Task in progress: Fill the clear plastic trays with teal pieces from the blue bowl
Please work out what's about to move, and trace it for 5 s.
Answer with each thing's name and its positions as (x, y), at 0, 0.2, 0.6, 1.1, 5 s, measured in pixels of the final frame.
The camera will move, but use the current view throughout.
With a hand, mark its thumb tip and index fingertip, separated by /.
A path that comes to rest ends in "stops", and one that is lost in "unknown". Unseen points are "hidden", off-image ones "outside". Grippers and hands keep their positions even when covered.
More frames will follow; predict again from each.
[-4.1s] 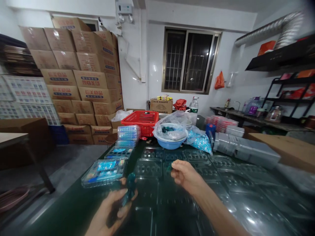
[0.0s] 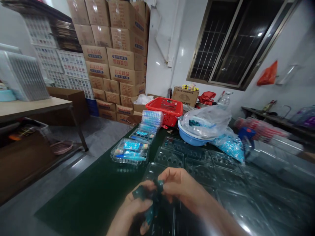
bunch of teal pieces: (148, 202) (153, 209) (154, 214) (159, 211) (136, 188)
small teal piece: (160, 186) (161, 190) (164, 194) (166, 197) (164, 141)
left hand: (152, 198)/(152, 184) (157, 205)/(160, 186) (157, 208)/(164, 194) (160, 205)/(165, 205) (141, 184)/(142, 172)
right hand: (164, 189)/(162, 183) (165, 194)/(164, 191) (169, 198)/(168, 194) (175, 202)/(167, 193) (164, 141)/(164, 140)

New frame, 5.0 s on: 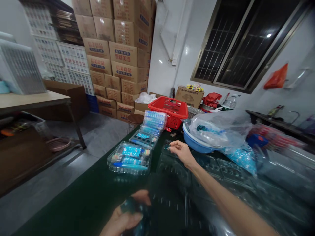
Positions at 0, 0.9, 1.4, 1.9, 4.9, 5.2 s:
bunch of teal pieces: (137, 213) (148, 235) outside (149, 233) hidden hidden
small teal piece: hidden (161, 203) (159, 217) (164, 208) (173, 141) (165, 163)
left hand: (143, 210)/(144, 189) (149, 222)/(159, 222) (150, 230)/(160, 219) (152, 224)/(159, 201) unknown
right hand: (170, 148)/(170, 146) (165, 209)/(157, 201) (167, 220)/(154, 214) (168, 212)/(162, 208) (172, 144)/(170, 141) (169, 162)/(164, 163)

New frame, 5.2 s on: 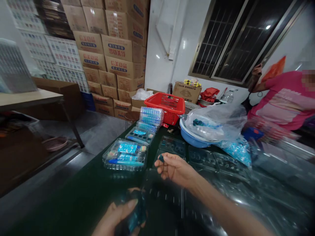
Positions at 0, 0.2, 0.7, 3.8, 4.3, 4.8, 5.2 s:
bunch of teal pieces: hidden (142, 213) (154, 229) (114, 188) stops
small teal piece: (160, 159) (157, 179) (162, 210) (176, 165) (169, 143) hidden hidden
right hand: (164, 157)/(159, 159) (161, 180)/(157, 176) (168, 214)/(163, 207) (179, 169)/(178, 165) (169, 142)/(170, 142) (167, 144)/(169, 145) (168, 146)/(166, 142)

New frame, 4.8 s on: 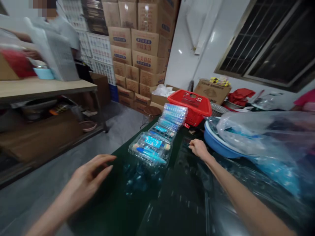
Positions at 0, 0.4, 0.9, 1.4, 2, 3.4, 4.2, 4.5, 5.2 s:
small teal piece: hidden (123, 169) (175, 224) outside (204, 233) (195, 148) hidden hidden hidden
small teal piece: hidden hidden hidden hidden hidden hidden (124, 185) (122, 184) (191, 215)
left hand: (114, 174)/(119, 162) (120, 172)/(129, 169) (173, 213)/(176, 227) outside (200, 224)/(199, 231) (124, 178)/(124, 166) (126, 190)/(130, 184) (125, 186)/(125, 185) (184, 204)/(187, 214)
right hand: (187, 145)/(189, 146) (191, 148)/(188, 143) outside/(173, 228) outside outside (195, 148)/(194, 149) (184, 201)/(175, 195) (178, 210)/(169, 200) (193, 222)/(189, 213)

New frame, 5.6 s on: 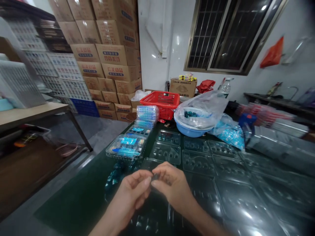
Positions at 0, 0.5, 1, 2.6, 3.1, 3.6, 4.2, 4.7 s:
small teal piece: (154, 178) (156, 182) (160, 185) (173, 137) hidden hidden hidden hidden
small teal piece: hidden hidden hidden hidden (148, 169) (161, 195) (160, 194) (162, 192)
left hand: (149, 178)/(153, 178) (155, 184)/(149, 187) (158, 180)/(156, 182) unknown
right hand: (155, 183)/(153, 174) (157, 192)/(157, 177) (164, 189)/(162, 182) (171, 137)/(172, 137) (154, 167)/(151, 163) (164, 199)/(166, 202) (167, 198)/(165, 202) (168, 197)/(170, 204)

